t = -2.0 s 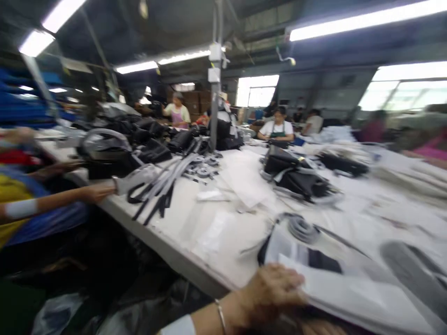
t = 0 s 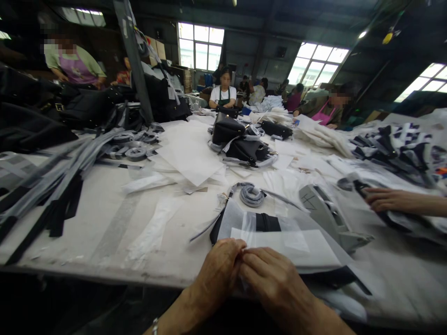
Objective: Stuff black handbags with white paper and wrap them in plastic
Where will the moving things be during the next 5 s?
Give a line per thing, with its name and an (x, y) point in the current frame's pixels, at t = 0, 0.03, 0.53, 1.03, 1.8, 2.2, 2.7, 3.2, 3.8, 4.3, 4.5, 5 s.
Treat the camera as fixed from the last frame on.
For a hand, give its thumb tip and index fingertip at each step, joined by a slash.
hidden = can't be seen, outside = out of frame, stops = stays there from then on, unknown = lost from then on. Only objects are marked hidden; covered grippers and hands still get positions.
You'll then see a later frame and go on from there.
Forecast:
clear plastic wrapping strip: (246, 244) (246, 244) (243, 231) (245, 233) (249, 227) stops
piece of clear tape: hidden hidden hidden hidden hidden hidden (363, 235) (308, 236) (241, 238) (247, 239) (247, 236) (245, 235)
left hand: (239, 258)/(247, 247) (238, 259)/(247, 247) (240, 250)/(244, 234) (254, 264)/(259, 255) (251, 265)/(258, 250) (246, 262)/(257, 249) (255, 267)/(258, 250) (255, 267)/(258, 249) (253, 270)/(258, 246) stops
right hand: (245, 273)/(241, 280) (244, 270)/(241, 278) (244, 238)/(248, 248) (247, 238)/(252, 245) (370, 219)/(369, 224) (350, 221)/(348, 227) (383, 247)/(381, 242) unknown

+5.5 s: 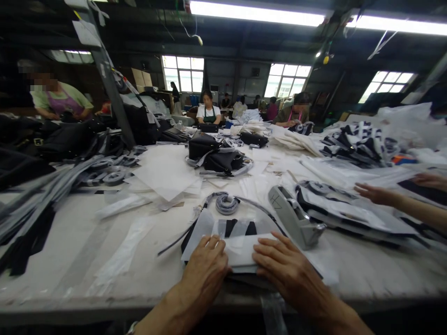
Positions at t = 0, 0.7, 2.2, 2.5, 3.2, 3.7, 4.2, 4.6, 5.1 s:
black handbag with white padding and coiled strap: (234, 244) (237, 245) (190, 247) (190, 247) (196, 247) (193, 245) (193, 246) (190, 247) (196, 246)
clear plastic wrapping strip: (272, 312) (272, 312) hidden (211, 295) (215, 224) (216, 200) (211, 208) (214, 232) (221, 235)
left hand: (229, 267)/(222, 259) (251, 273)/(258, 258) (209, 264)/(217, 251) (211, 268)/(218, 253) (208, 261)/(218, 248) (216, 269)/(224, 251) (217, 269)/(224, 251) (202, 261)/(208, 240) (207, 264)/(218, 247)
right hand: (260, 267)/(251, 259) (307, 260)/(304, 260) unknown

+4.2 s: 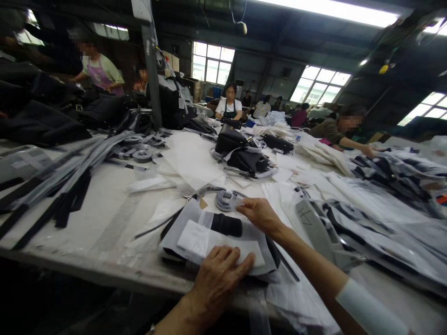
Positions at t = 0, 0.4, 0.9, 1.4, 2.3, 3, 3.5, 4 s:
clear plastic wrapping strip: (241, 207) (244, 233) (242, 235) (247, 231) (260, 314) (257, 297) (245, 244) (246, 240)
left hand: (243, 270)/(254, 255) (231, 259)/(241, 239) (239, 264)/(249, 249) (244, 268)/(252, 254) (247, 277)/(255, 270) (244, 276)/(254, 272) (248, 263)/(248, 272) (241, 250)/(247, 250)
right hand: (238, 208)/(241, 217) (250, 251)/(239, 249) (248, 219)/(248, 221) (254, 218)/(253, 220) outside (275, 317)/(255, 312) (251, 257)/(251, 265) (247, 250)/(253, 254)

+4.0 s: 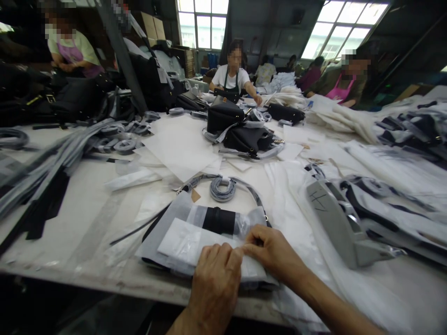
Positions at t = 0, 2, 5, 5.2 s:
left hand: (234, 258)/(241, 256) (238, 281)/(251, 267) (207, 274)/(197, 227) (208, 267)/(199, 222)

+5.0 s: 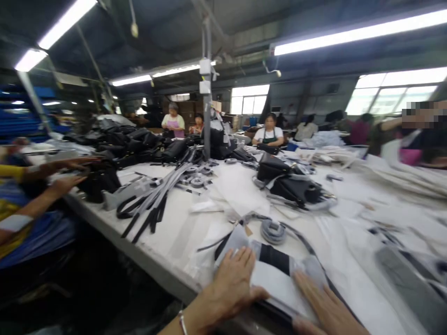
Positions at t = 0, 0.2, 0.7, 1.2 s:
left hand: (273, 297)/(259, 255) (274, 291)/(259, 251) (255, 259)/(254, 237) (241, 262)/(238, 243)

